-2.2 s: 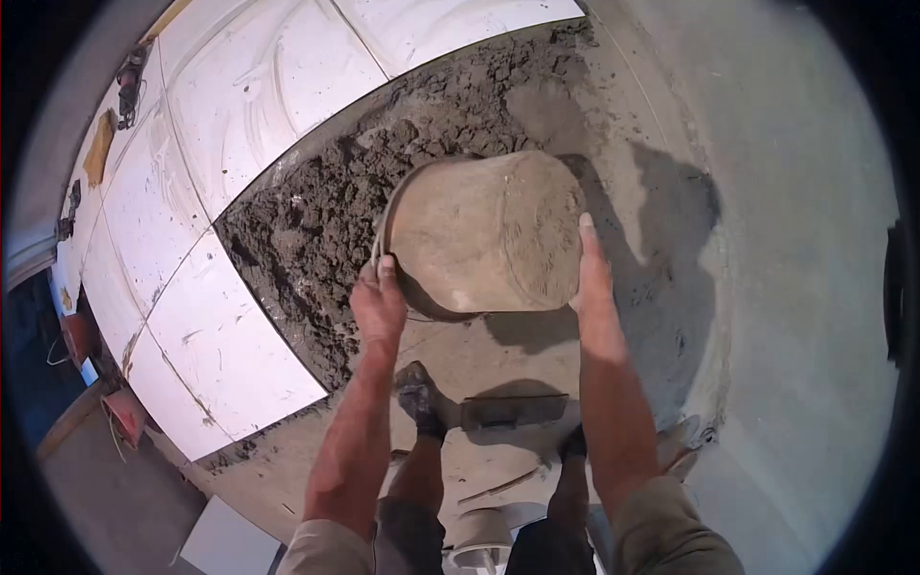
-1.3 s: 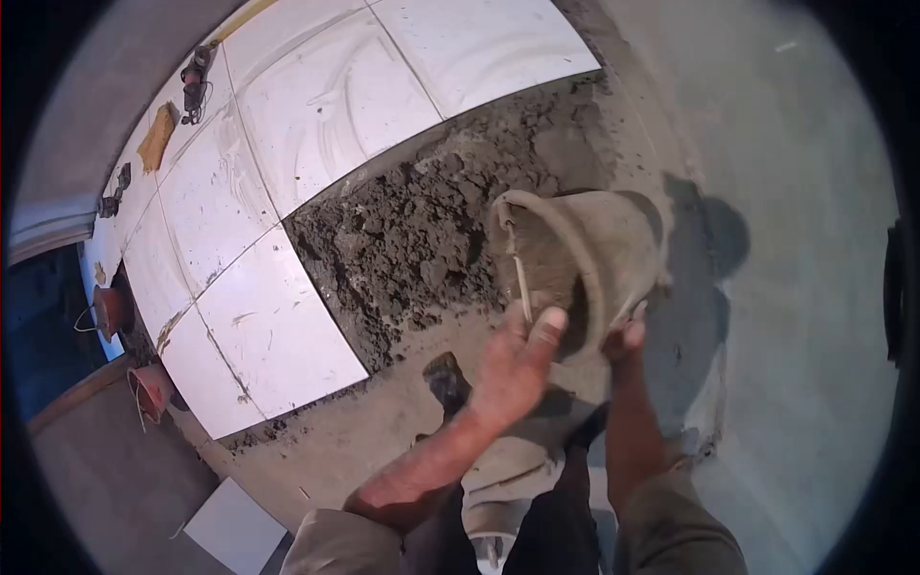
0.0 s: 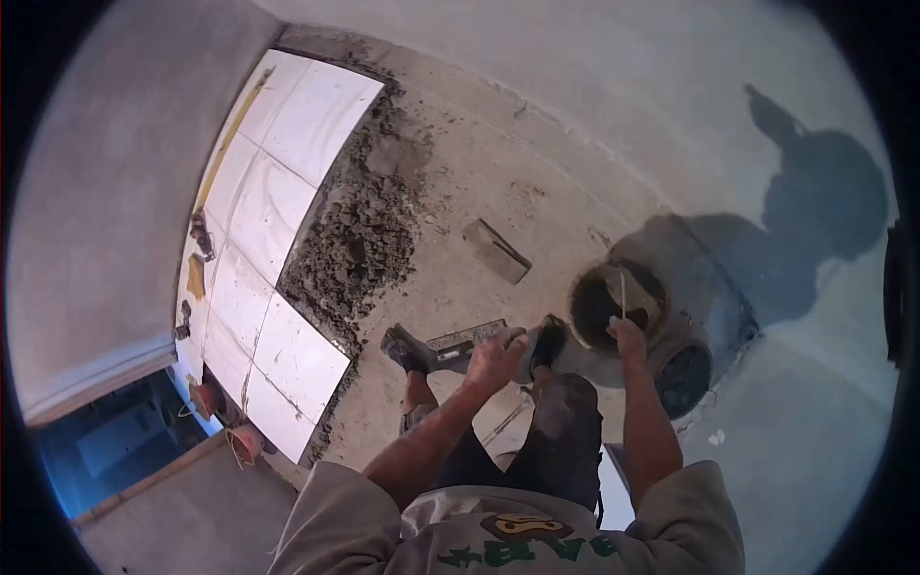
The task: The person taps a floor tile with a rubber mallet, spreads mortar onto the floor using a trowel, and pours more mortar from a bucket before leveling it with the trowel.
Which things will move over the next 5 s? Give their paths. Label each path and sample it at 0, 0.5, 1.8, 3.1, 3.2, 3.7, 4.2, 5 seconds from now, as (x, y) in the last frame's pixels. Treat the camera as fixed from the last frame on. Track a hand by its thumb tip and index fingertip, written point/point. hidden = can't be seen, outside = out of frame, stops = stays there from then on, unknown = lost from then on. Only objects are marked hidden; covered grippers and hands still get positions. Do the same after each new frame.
mortar-stained bucket: (615, 303) (612, 301) (301, 361) (242, 445) stops
left hand: (524, 340)/(519, 332) (472, 393)/(473, 384) (291, 553)/(299, 551) (288, 539)/(294, 541) (267, 534)/(272, 535) (236, 511)/(241, 507) (266, 498)/(273, 493) (316, 399)/(318, 393)
right hand: (612, 319)/(609, 326) (619, 317)/(621, 335) (232, 418)/(237, 410) (245, 490)/(246, 483) (260, 494)/(261, 486) (255, 520)/(261, 515) (427, 549)/(435, 549) (410, 393)/(413, 397)

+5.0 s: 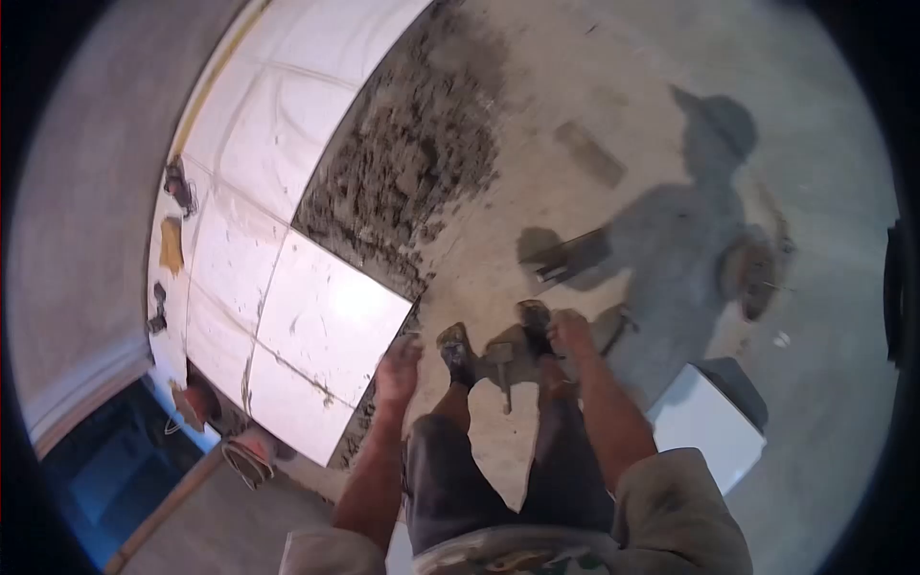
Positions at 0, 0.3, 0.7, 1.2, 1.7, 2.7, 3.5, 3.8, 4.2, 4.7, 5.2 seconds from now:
rectangular trowel with handle: (572, 256) (564, 260) (556, 225) (425, 152) (439, 182) (407, 224) (420, 228) (409, 221) (415, 231) (415, 236) (412, 243)
left hand: (422, 345)/(417, 338) (491, 343)/(481, 338) (504, 330)/(501, 328) (363, 231)/(355, 231) (358, 238)/(356, 237) (431, 263)/(439, 260) (432, 266)/(443, 264) (432, 266)/(443, 266) (430, 267)/(442, 268) (436, 271)/(446, 273) (443, 269)/(453, 277)
right hand: (555, 311)/(552, 319) (553, 264)/(550, 272) (540, 236)/(544, 238) (416, 164)/(429, 174) (416, 195)/(435, 189) (414, 234)/(421, 221) (420, 238)/(428, 226) (415, 235)/(424, 223) (414, 244)/(423, 230) stops

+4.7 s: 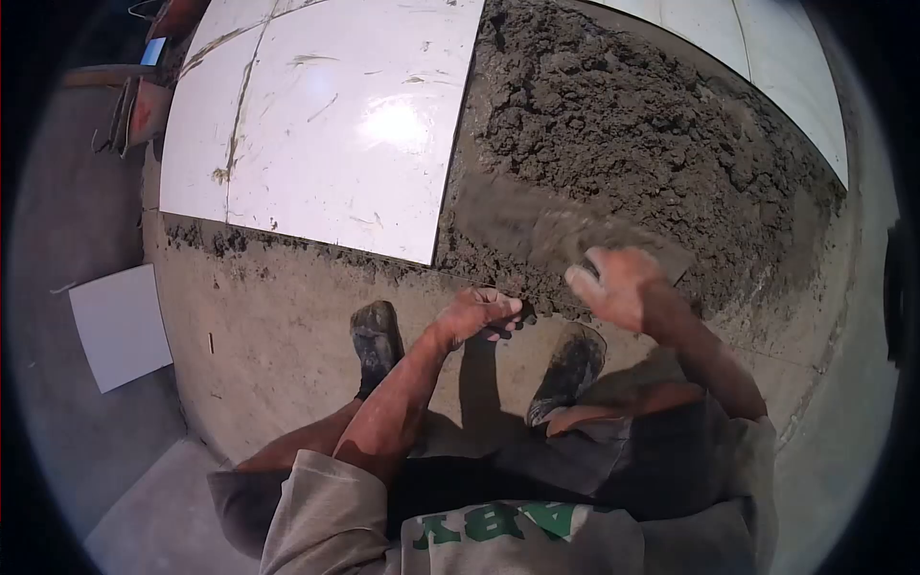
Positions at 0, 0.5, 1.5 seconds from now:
rectangular trowel with handle: (572, 236) (558, 235) (729, 241)
left hand: (517, 298)/(515, 312) (528, 317)/(515, 333) (573, 281)/(537, 289)
right hand: (572, 272)/(596, 272) (561, 263)/(585, 262) (728, 254)/(714, 270)

